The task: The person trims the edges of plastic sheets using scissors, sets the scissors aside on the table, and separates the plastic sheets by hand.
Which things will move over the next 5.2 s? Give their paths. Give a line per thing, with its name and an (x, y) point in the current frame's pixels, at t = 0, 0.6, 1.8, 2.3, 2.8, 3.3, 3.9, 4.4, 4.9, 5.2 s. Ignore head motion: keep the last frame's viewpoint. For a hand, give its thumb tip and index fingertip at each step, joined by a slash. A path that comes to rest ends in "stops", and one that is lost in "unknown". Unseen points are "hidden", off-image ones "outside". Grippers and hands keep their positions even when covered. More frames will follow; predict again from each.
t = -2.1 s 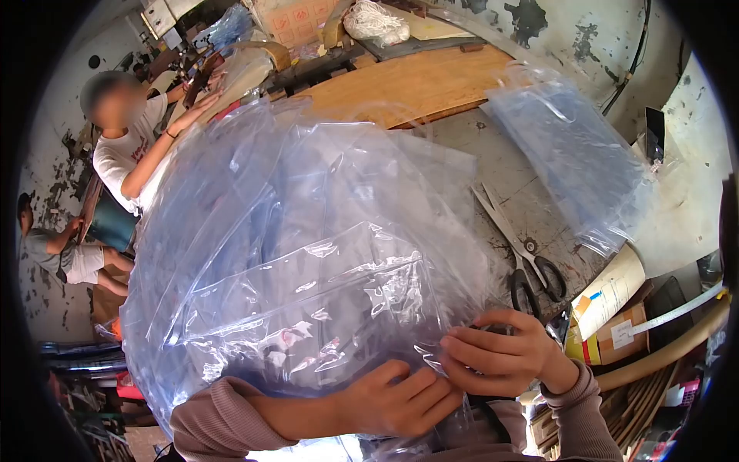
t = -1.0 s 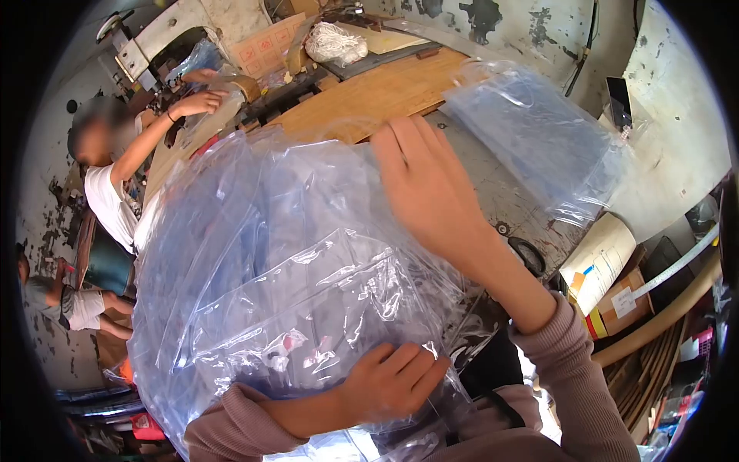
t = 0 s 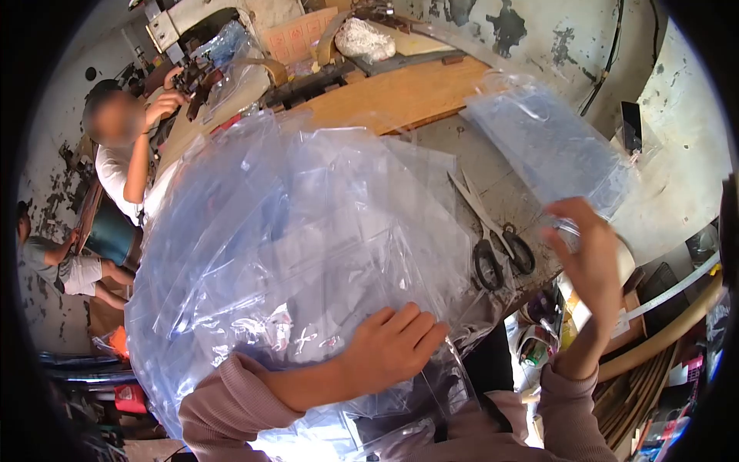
clear plastic sheet bag: (329, 318) (319, 311) (343, 311) (324, 297) (324, 294) (317, 294) (302, 316) (307, 335) (309, 330) (339, 320)
left hand: (427, 341)/(439, 328) (425, 340)/(437, 329) (365, 320)/(366, 333) (371, 320)/(368, 333) (372, 329)/(365, 343) (384, 336)/(379, 342) (350, 229)/(344, 189) (326, 257)/(338, 236) (339, 246)/(336, 233) (310, 238)/(295, 196)
right hand: (548, 232)/(558, 212) (409, 226)/(413, 224) (477, 371)/(470, 361) (474, 365)/(474, 360) (469, 345)/(467, 333) (424, 294)/(418, 281) (414, 324)/(413, 314) (406, 334)/(404, 323) (413, 327)/(415, 313) (448, 311)/(450, 284)

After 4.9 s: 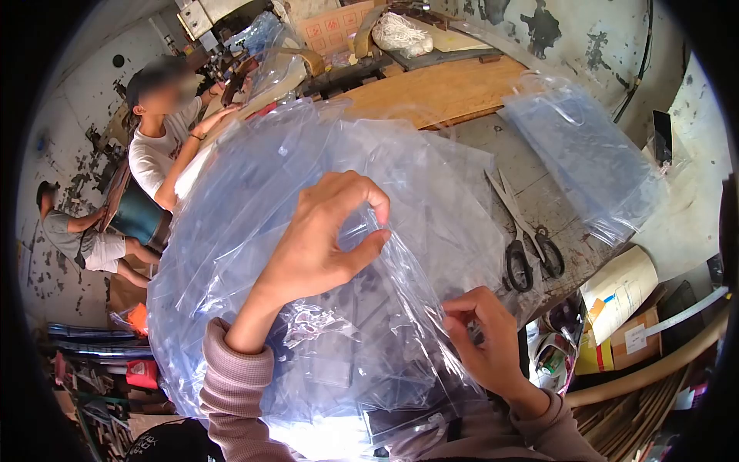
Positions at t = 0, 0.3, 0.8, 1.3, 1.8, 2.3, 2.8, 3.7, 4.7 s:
clear plastic sheet bag: (341, 318) (370, 311) (422, 308) (458, 287) (457, 270) (455, 264) (460, 263) (494, 293) (489, 334)
left hand: (378, 235)/(378, 221) (353, 224)/(340, 181) (388, 414)/(349, 389) (418, 374)/(403, 340) (404, 367)/(412, 365) (400, 366)/(414, 366) (405, 368)/(415, 370) (496, 399)/(498, 395) (437, 377)/(426, 344)
right hand: (444, 322)/(447, 308) (479, 309)/(483, 282) (530, 251)/(530, 228) (441, 416)/(440, 350) (447, 403)/(445, 335) (444, 402)/(442, 336) (442, 401)/(440, 339) (504, 366)/(491, 354) (489, 405)/(454, 394)

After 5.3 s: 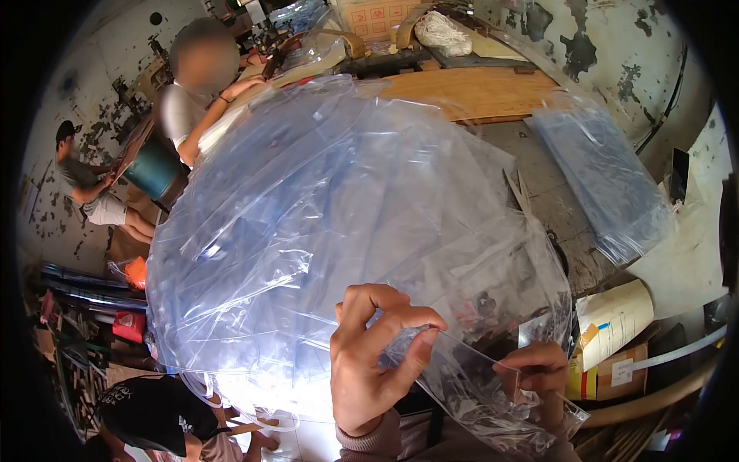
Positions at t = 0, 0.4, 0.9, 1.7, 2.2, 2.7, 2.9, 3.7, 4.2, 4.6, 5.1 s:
black-handled scissors: (532, 223) (532, 223) (532, 223) (532, 223) (532, 223) (532, 223) (533, 227) (571, 248) (487, 349) (483, 351) (486, 356)
clear plastic sheet bag: (479, 341) (452, 318) (344, 262) (351, 252) (347, 254) (336, 265) (339, 264) (336, 257) (338, 260) (342, 259) (355, 259)
left hand: (431, 341)/(431, 324) (354, 365)/(344, 351) (334, 401)/(323, 400) (474, 330)/(469, 325) (472, 333)/(463, 304) (459, 349)/(449, 331) (462, 345)/(457, 328) (455, 352)/(457, 330) (460, 351)/(462, 344) (457, 352)/(460, 344) (460, 355)/(468, 344)
right hand: (522, 388)/(496, 362) (520, 409)/(497, 384) (413, 264)/(409, 227) (480, 322)/(474, 310) (483, 322)/(472, 318) (505, 310)/(501, 298) (536, 269)/(549, 248) (556, 279)/(566, 246) (477, 381)/(500, 344) (477, 384)/(494, 348) (484, 405)/(481, 369)

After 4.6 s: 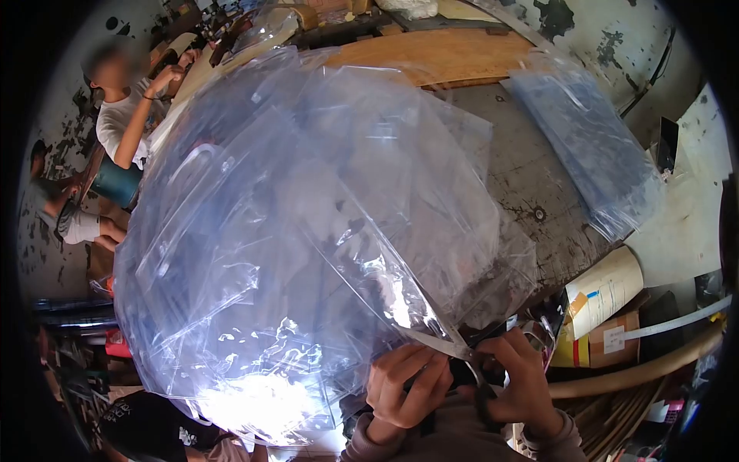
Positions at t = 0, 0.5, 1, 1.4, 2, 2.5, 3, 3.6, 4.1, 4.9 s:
black-handled scissors: (466, 353) (470, 360) (475, 354) (475, 351) (487, 340) (490, 344) (494, 352) (487, 353) (490, 353) (484, 358)
clear plastic sheet bag: (294, 266) (305, 266) (316, 268) (322, 267) (331, 271) (337, 275) stops
left hand: (437, 359)/(439, 354) (440, 366)/(448, 355) (448, 360)/(455, 349) (443, 370)/(455, 345) (455, 358)/(464, 335) (454, 367)/(468, 341) (450, 374)/(466, 345) (448, 375)/(463, 348) (451, 375)/(461, 346) (438, 380)/(452, 362)
right hand: (462, 389)/(479, 351) (471, 414)/(466, 372) (471, 413)/(467, 364) (468, 409)/(465, 362) (477, 395)/(476, 348) (489, 398)/(484, 351) (498, 401)/(485, 351) (487, 409)/(484, 351) (501, 410)/(485, 350) (467, 408)/(491, 349)

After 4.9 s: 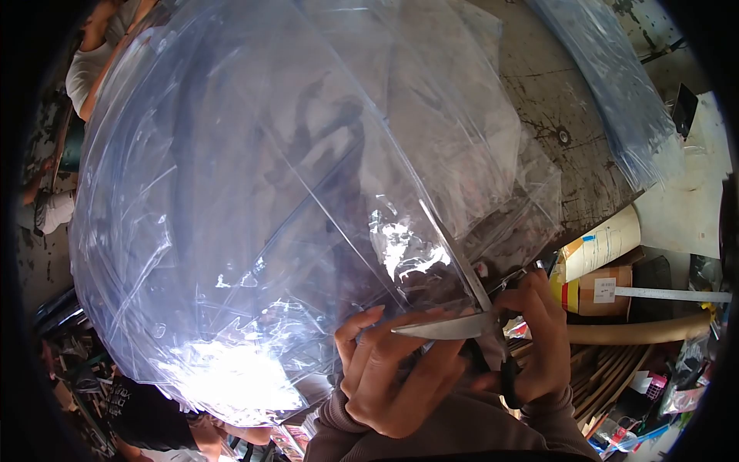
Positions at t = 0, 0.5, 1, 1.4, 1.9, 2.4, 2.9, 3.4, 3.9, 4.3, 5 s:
black-handled scissors: (487, 321) (484, 319) (487, 308) (500, 325) (493, 311) (490, 317) (507, 304) (511, 308) (513, 303) stops
clear plastic sheet bag: (283, 208) (280, 211) (278, 210) (278, 212) (260, 191) (258, 223) (298, 206) (307, 237) (307, 240) stops
left hand: (427, 352)/(447, 335) (438, 352)/(449, 330) (441, 344)/(458, 306) (436, 348)/(456, 315) (464, 336)/(462, 305) (293, 444)/(271, 420) (440, 254)/(447, 229) (455, 248)/(452, 245) (459, 243)/(439, 238) stops
right hand: (462, 385)/(497, 310) (456, 381)/(494, 308) (456, 401)/(481, 310) (472, 408)/(486, 319) (487, 399)/(484, 329) (486, 389)/(481, 330) (504, 381)/(501, 323) (511, 390)/(508, 336) (513, 385)/(513, 327) stops

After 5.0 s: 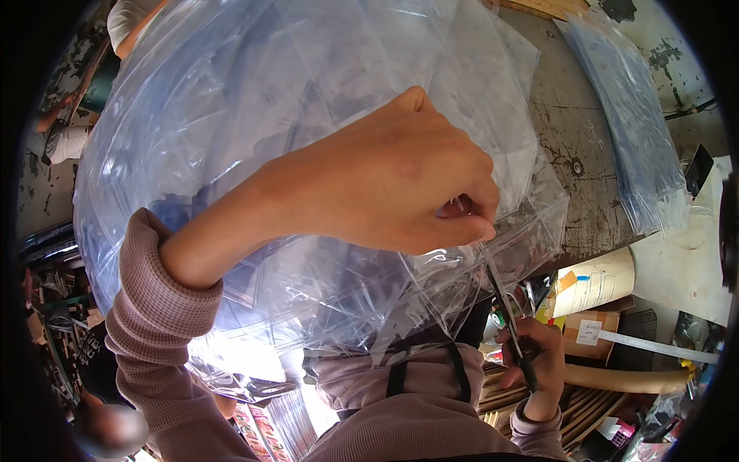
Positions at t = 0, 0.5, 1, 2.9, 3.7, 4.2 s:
left hand: (472, 238)/(456, 231) (474, 237)/(458, 230) (476, 238)/(461, 233) (472, 240)/(465, 237) (471, 239)/(467, 238) (472, 244)/(472, 244)
right hand: (495, 394)/(502, 335) (493, 394)/(497, 339) (495, 395)/(499, 338) (494, 396)/(500, 339) (491, 392)/(500, 339) (480, 393)/(498, 343)

